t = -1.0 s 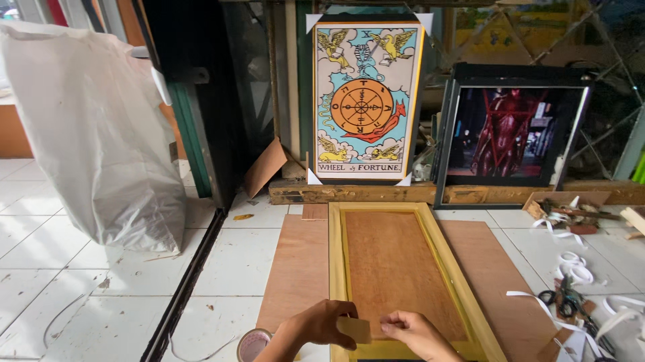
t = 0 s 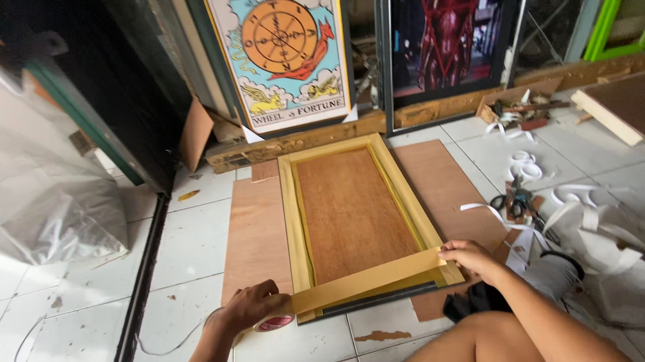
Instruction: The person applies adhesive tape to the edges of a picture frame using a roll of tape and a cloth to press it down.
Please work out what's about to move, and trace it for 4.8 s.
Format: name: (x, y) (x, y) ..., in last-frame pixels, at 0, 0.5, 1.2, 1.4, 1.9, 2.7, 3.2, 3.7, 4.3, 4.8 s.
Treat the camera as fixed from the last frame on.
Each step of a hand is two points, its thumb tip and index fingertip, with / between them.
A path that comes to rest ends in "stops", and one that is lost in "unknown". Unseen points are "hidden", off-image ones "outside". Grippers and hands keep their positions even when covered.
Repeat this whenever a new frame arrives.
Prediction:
roll of tan adhesive tape: (274, 316) (275, 334) (267, 326) (267, 326) (265, 321) (252, 318) stops
black cloth: (474, 302) (474, 302) (474, 302) (474, 302) (474, 302) (417, 285) (308, 314) (408, 289) (463, 269) (361, 302)
left hand: (285, 296)/(275, 303) (295, 321)/(288, 305) (287, 316)/(294, 305) (286, 318)/(295, 306) (285, 314)/(294, 303) (288, 312)/(289, 304) (279, 320)/(288, 302) (279, 313)/(288, 301) (287, 304)/(289, 299) (287, 306)/(288, 301)
right hand: (438, 255)/(441, 256) (443, 274)/(447, 275) (440, 278)/(444, 276) (439, 278)/(444, 276) (451, 283)/(455, 271) (427, 268)/(429, 259) (315, 324)/(308, 314) (389, 299)/(385, 276) (445, 292)/(444, 265) (334, 338)/(316, 318)

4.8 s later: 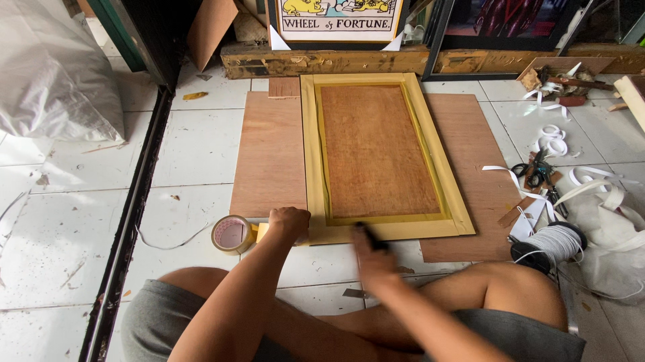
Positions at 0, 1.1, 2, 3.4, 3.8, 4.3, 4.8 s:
roll of tan adhesive tape: (264, 232) (266, 228) (267, 227) (311, 280) (277, 193) (261, 197) (264, 192)
black cloth: (372, 239) (489, 246) (489, 246) (489, 246) (489, 246) (468, 258) (335, 195)
small gray cutter blade: (354, 294) (333, 226) hidden hidden hidden (368, 298) (368, 298)
left hand: (303, 230)/(302, 226) (300, 223)/(315, 212) (305, 220)/(314, 212) (317, 287)/(331, 276) (294, 197)/(280, 194) (283, 200)/(275, 203) (294, 210)/(302, 197)
right hand: (349, 266)/(331, 245) (332, 234)/(335, 242) (318, 226)/(323, 239) (380, 273)/(373, 282) (361, 295)/(374, 281) (455, 247)/(454, 241) (328, 215)/(309, 199)

